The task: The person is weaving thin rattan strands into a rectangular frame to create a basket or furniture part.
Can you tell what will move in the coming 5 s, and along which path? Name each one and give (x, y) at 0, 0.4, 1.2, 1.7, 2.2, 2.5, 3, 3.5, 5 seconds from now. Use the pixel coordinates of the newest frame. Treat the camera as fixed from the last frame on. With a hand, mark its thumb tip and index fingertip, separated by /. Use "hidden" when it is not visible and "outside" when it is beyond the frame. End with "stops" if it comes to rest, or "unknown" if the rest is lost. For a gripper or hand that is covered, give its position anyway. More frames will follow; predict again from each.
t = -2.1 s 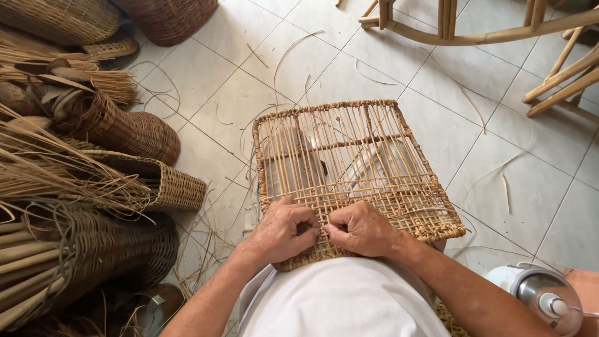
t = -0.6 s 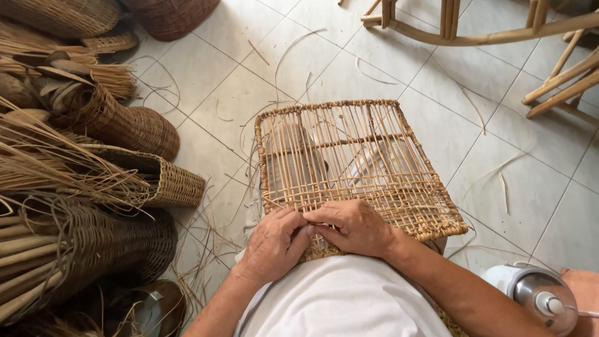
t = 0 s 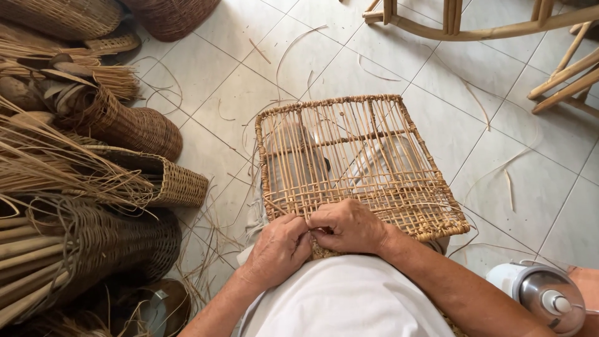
thin rattan weaving strand: (310, 228) (313, 209) (310, 206) (311, 209) (333, 225) (349, 227) (340, 232) (343, 238) (313, 205)
left hand: (306, 238)/(301, 242) (300, 221)/(302, 215) (307, 219)/(316, 199) (307, 224)/(318, 202) (323, 236)/(324, 229) (323, 232)/(320, 232) (323, 236)/(315, 237) (321, 247)/(305, 247) (309, 223)/(318, 202)
right hand: (319, 233)/(318, 234) (330, 222)/(319, 216) (311, 222)/(319, 224) (318, 223)/(326, 228) (343, 223)/(346, 230) (359, 224)/(370, 238) (350, 224)/(365, 239) (350, 228)/(366, 245) (318, 226)/(320, 223)

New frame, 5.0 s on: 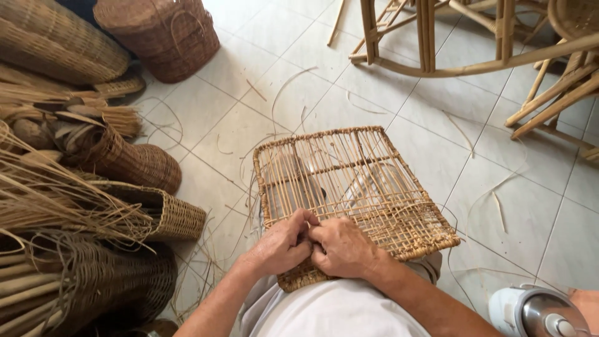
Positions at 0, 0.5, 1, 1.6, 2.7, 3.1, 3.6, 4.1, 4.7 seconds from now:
thin rattan weaving strand: (310, 227) (309, 229) (323, 244) (325, 242) (327, 225) (319, 170) (330, 213) (326, 206) (330, 212)
left hand: (306, 245)/(314, 225) (303, 245)/(313, 227) (319, 250)/(320, 244) (316, 251)/(312, 253) (312, 239)/(315, 238) (293, 202)/(298, 197) (305, 236)/(311, 234) (307, 242)/(311, 244) (308, 250)/(315, 244)
right hand: (314, 248)/(317, 245) (318, 246)/(319, 248) (333, 242)/(342, 251) (334, 238)/(354, 246) outside (449, 315)/(437, 302) (368, 273)/(365, 265) (395, 280)/(403, 284) (404, 279)/(396, 261)

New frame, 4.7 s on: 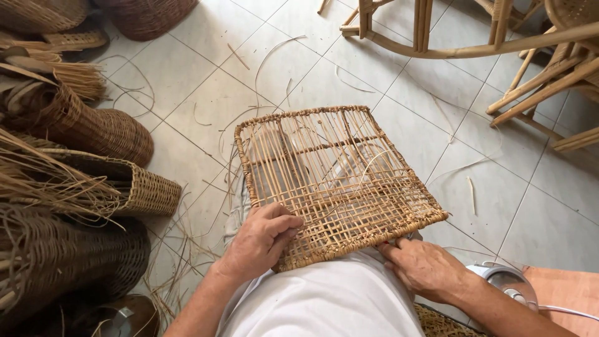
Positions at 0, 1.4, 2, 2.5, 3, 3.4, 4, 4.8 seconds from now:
red-handled scissors: hidden (429, 292) (350, 233) (334, 230) (329, 230) (332, 232) (340, 221) (331, 225)
thin rattan weaving strand: (321, 195) (323, 194) (312, 216) (310, 216) (310, 219) (311, 219) (305, 212) (308, 214)
left hand: (297, 234)/(303, 228) (295, 223)/(303, 214) (303, 225)/(309, 222) (303, 228)/(304, 223) (305, 231)/(303, 225) (305, 233)/(303, 230) (297, 217)/(300, 217) (302, 229)/(308, 222)
right hand: (388, 262)/(381, 245) (454, 297)/(455, 296) (373, 256)/(384, 244) (351, 252)/(366, 241) (344, 252)/(356, 240) (348, 254)/(361, 241) (354, 234)/(361, 217) (344, 233)/(354, 222)

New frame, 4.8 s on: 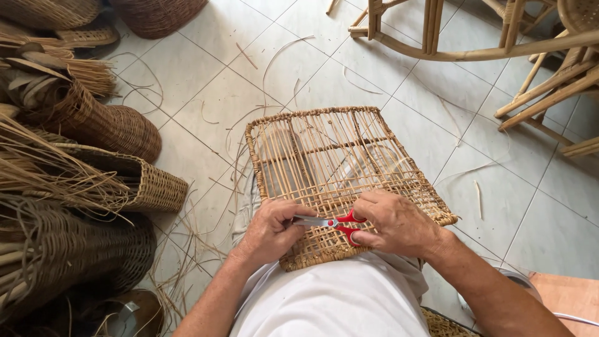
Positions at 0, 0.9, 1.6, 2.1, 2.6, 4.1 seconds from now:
red-handled scissors: (338, 224) (356, 234) (360, 237) (339, 232) (334, 235) (377, 264)
thin rattan weaving strand: (315, 212) (321, 216) (324, 227) (315, 226) (310, 226) (322, 210)
left hand: (309, 227)/(315, 220) (322, 224)/(323, 219) (324, 235)/(315, 234) (313, 236)/(310, 232) (314, 240)/(307, 237) (315, 219)/(317, 209)
right hand: (350, 231)/(361, 221) (352, 250)/(353, 237) (385, 255)/(386, 240) (363, 256)/(368, 234) (354, 261)/(364, 239) (355, 251)/(351, 216)

